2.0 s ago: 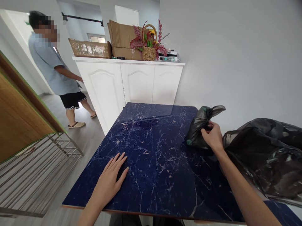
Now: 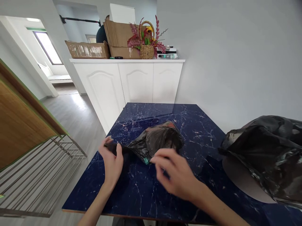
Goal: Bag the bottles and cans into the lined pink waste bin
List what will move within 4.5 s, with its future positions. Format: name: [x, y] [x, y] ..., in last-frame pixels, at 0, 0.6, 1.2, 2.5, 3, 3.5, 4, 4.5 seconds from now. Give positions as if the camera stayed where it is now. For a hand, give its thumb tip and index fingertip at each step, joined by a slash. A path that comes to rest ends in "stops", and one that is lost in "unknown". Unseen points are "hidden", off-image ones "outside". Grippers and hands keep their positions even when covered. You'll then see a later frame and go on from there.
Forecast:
small black plastic bag: [153, 141] [150, 143] [157, 147] [157, 146] [151, 146] [150, 149] [152, 148] [154, 150]
clear bottle with teal cap: hidden [141, 149] hidden [150, 142] [102, 116] [113, 124] stops
left hand: [118, 144]/[111, 138] [147, 177]/[148, 177] [137, 151]/[135, 140] [143, 146]/[142, 138] [92, 100]/[86, 97] [112, 111]/[107, 109] [129, 140]/[131, 138] [149, 156]/[148, 155]
right hand: [159, 165]/[149, 160] [155, 156]/[152, 153] [168, 174]/[168, 178] [178, 148]/[177, 144] stops

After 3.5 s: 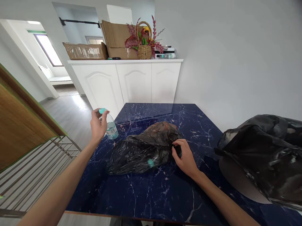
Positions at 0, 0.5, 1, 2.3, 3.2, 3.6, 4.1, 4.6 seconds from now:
small black plastic bag: [145, 149] [146, 148] [149, 153] [146, 154] [157, 144] [168, 138] [172, 130] [162, 131]
left hand: [107, 112]/[103, 110] [124, 141]/[126, 139] [143, 157]/[143, 156] [92, 121]/[88, 117] [142, 163]/[148, 161] [146, 130]/[149, 130] [154, 133]/[153, 122] [151, 131]/[151, 132]
right hand: [174, 148]/[172, 145] [174, 148]/[172, 144] [174, 148]/[173, 144] [175, 146]/[174, 144] [175, 146]/[176, 145] [179, 146]/[179, 142] [171, 158]/[169, 152] [161, 136]/[153, 132]

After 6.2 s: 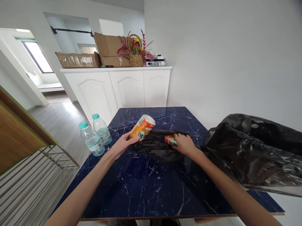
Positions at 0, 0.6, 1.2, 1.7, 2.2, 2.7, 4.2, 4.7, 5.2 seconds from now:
small black plastic bag: [158, 146] [158, 146] [158, 146] [158, 146] [158, 146] [158, 186] [171, 178] [167, 196] hidden
orange soda can: [143, 128] [87, 160] [82, 164] stops
orange soda can: [172, 140] [174, 146] [172, 157] [175, 170] [154, 187] [66, 188] [72, 176] stops
left hand: [140, 137]/[143, 131] [85, 165]/[77, 157] [90, 160]/[75, 165] [84, 165]/[67, 147] [142, 181]/[153, 170] [82, 191]/[72, 188] [161, 220]/outside [144, 167]/[139, 168] unknown
right hand: [173, 146]/[173, 137] [174, 149]/[174, 142] [170, 165]/[167, 150] [172, 181]/[173, 160] [159, 209]/[155, 166] [169, 187]/[168, 166] [165, 186]/[158, 179] unknown

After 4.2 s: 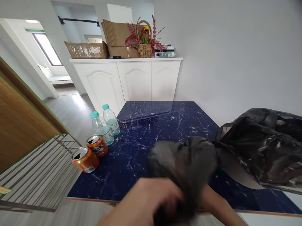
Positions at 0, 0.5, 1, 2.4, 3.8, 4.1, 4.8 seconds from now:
small black plastic bag: [183, 168] [183, 191] hidden [148, 171] [149, 172] [159, 167] [157, 158]
left hand: [176, 206]/[174, 212] [155, 157]/[148, 157] unknown

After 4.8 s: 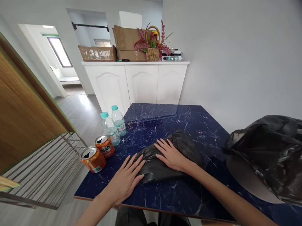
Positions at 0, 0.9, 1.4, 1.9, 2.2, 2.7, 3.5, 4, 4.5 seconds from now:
small black plastic bag: [168, 160] [164, 173] [165, 168] [163, 167] [165, 163] [162, 168] [167, 167] [177, 153] [205, 136]
left hand: [143, 177]/[149, 161] [120, 218]/[141, 205] [160, 190]/[169, 172] [155, 193]/[162, 169] [153, 192]/[156, 171] [155, 161]/[161, 151] [152, 170]/[158, 156] [146, 168]/[148, 160] [146, 168]/[148, 159]
right hand: [157, 156]/[154, 144] outside/[125, 191] [163, 150]/[167, 135] [169, 184]/[162, 159] [179, 186]/[166, 177] [169, 169]/[162, 156] [173, 163]/[174, 156] [185, 146]/[185, 141] [210, 127]/[215, 123]

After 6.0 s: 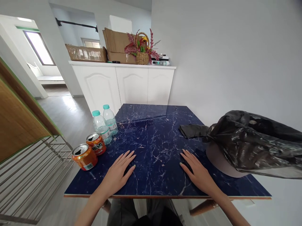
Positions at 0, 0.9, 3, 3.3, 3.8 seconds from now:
pink waste bin with black liner: [250, 145] [250, 145] [185, 137] [166, 137] [165, 137]
left hand: [134, 168]/[138, 155] [133, 167]/[136, 158] [131, 168]/[135, 160] [131, 168]/[135, 160] [114, 108]/[112, 102]
right hand: [181, 165]/[180, 153] [184, 165]/[181, 155] [200, 148]/[190, 141] [186, 151]/[176, 148] [184, 164]/[179, 163]

